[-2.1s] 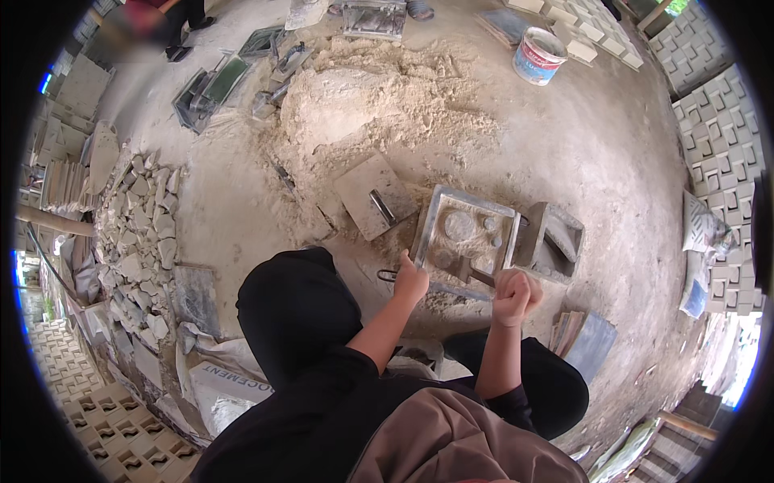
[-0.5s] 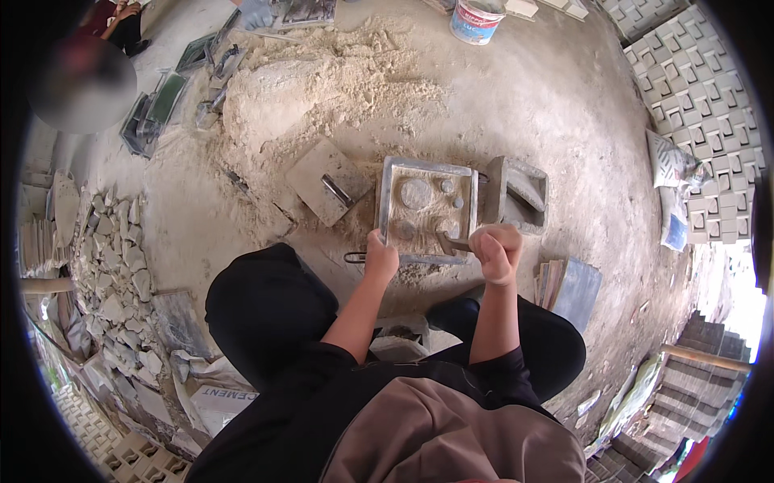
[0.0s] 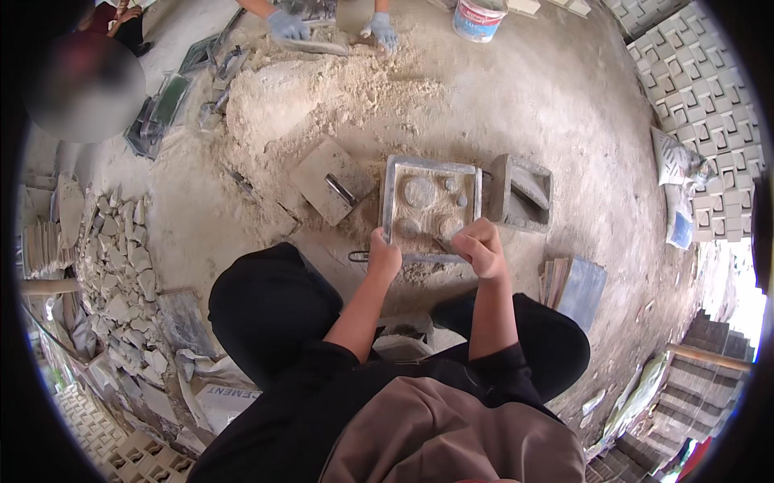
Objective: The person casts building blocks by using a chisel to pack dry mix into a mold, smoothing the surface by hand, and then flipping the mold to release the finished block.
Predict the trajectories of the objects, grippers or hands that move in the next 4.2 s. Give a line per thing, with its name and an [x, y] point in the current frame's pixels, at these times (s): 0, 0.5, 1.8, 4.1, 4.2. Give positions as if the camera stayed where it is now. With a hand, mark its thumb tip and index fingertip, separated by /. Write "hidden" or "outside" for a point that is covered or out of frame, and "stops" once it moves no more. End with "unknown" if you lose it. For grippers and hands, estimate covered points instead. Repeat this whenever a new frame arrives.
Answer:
flat metal chisel: [450, 248] [442, 238] [432, 245] [406, 258] [396, 253]
left hand: [392, 246]/[381, 229] [392, 245]/[381, 230] [383, 246]/[376, 231] [375, 227]/[382, 232] [376, 227]/[383, 232]
right hand: [457, 240]/[477, 255] [468, 223]/[473, 254] [462, 234]/[461, 264] [435, 248]/[439, 279] [433, 251]/[437, 282]

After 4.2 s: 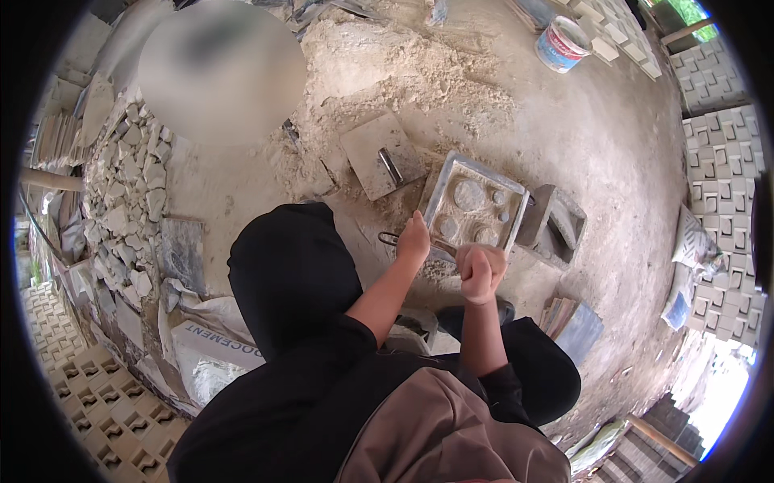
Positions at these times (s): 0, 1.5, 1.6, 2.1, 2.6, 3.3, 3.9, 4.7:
flat metal chisel: [449, 250] [495, 265] [496, 269] [497, 259] [492, 259] [510, 271] [517, 276] [531, 245]
right hand: [488, 260]/[477, 290] [535, 263]/[523, 289] [536, 267]/[523, 293] [539, 257]/[525, 284] [525, 260]/[517, 283] [552, 270]/[540, 293] [559, 277]/[548, 298] [583, 241]/[566, 261]

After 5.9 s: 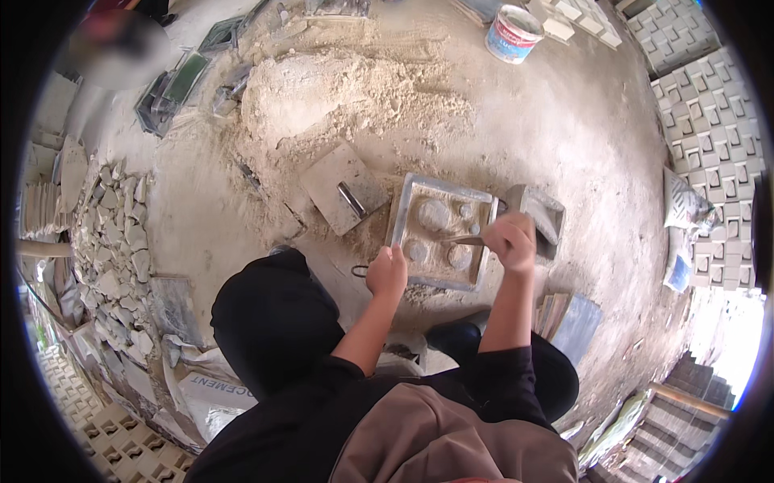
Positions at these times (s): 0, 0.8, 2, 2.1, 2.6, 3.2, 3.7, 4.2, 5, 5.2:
flat metal chisel: [473, 240] [490, 242] [488, 224] [487, 222] [480, 233] [480, 239] [472, 250] stops
right hand: [501, 225]/[510, 251] [522, 235]/[523, 260] [535, 210]/[517, 230] [533, 208]/[517, 228] [536, 223]/[520, 245] [523, 227]/[513, 250] [513, 247]/[508, 267] [516, 242]/[511, 260] stops

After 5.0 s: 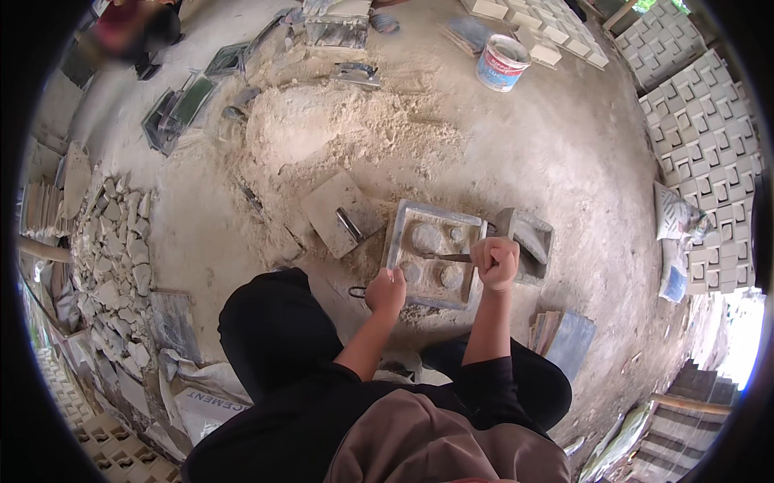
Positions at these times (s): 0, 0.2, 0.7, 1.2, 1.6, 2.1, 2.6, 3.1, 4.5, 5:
flat metal chisel: [461, 257] [461, 261] [475, 266] [478, 247] [466, 227] [452, 202] [452, 206] [451, 214] [489, 217] [494, 225]
right hand: [495, 256]/[492, 270] [500, 255]/[495, 272] [512, 263]/[504, 280] [530, 236]/[517, 251] [502, 208]/[490, 225] [481, 169]/[478, 191] [484, 186]/[482, 206] [481, 191]/[477, 212] [515, 200]/[513, 215] [527, 208]/[519, 220]

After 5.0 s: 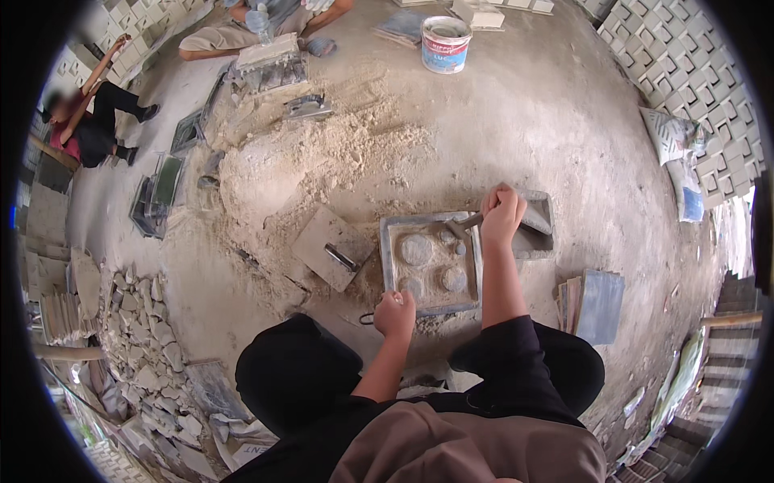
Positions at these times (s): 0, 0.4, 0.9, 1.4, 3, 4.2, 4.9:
flat metal chisel: [473, 221] [484, 224] [489, 233] [479, 223] [435, 211] [432, 229] [454, 250]
left hand: [404, 294]/[397, 299] [404, 291]/[397, 297] [406, 296]/[399, 303] [406, 295]/[398, 300] [374, 292]/[376, 298] stops
right hand: [502, 192]/[497, 208] [536, 193]/[517, 209] [536, 206]/[523, 225] [527, 179]/[514, 208] [426, 164]/[446, 205] [439, 178]/[435, 221] [483, 225]/[486, 253]

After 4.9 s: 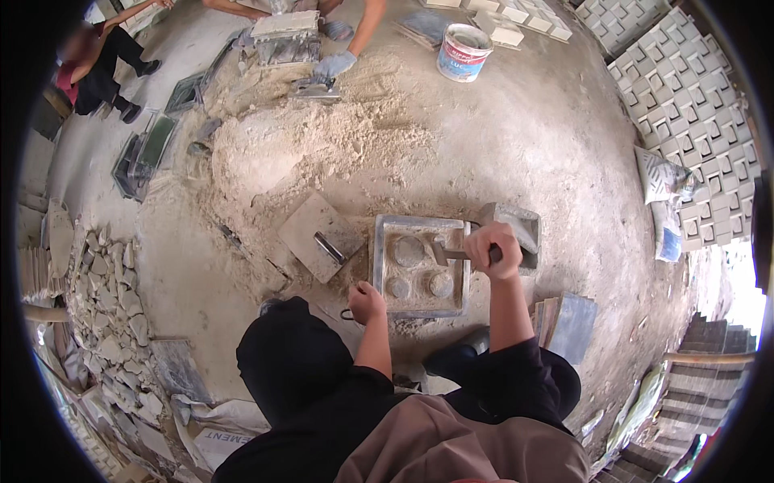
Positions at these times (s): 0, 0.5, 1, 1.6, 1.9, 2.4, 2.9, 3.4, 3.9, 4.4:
flat metal chisel: [460, 255] [454, 257] [461, 248] [459, 239] [472, 234] [493, 243] [501, 247] [500, 246] [499, 253] [489, 260]
right hand: [492, 235]/[489, 262] [468, 253]/[475, 272] [486, 213]/[478, 236] [473, 200]/[473, 230] [518, 201]/[499, 222] [555, 230]/[533, 239] [574, 238]/[553, 241] [553, 214]/[533, 228] [540, 232]/[517, 239] [524, 247]/[510, 247]

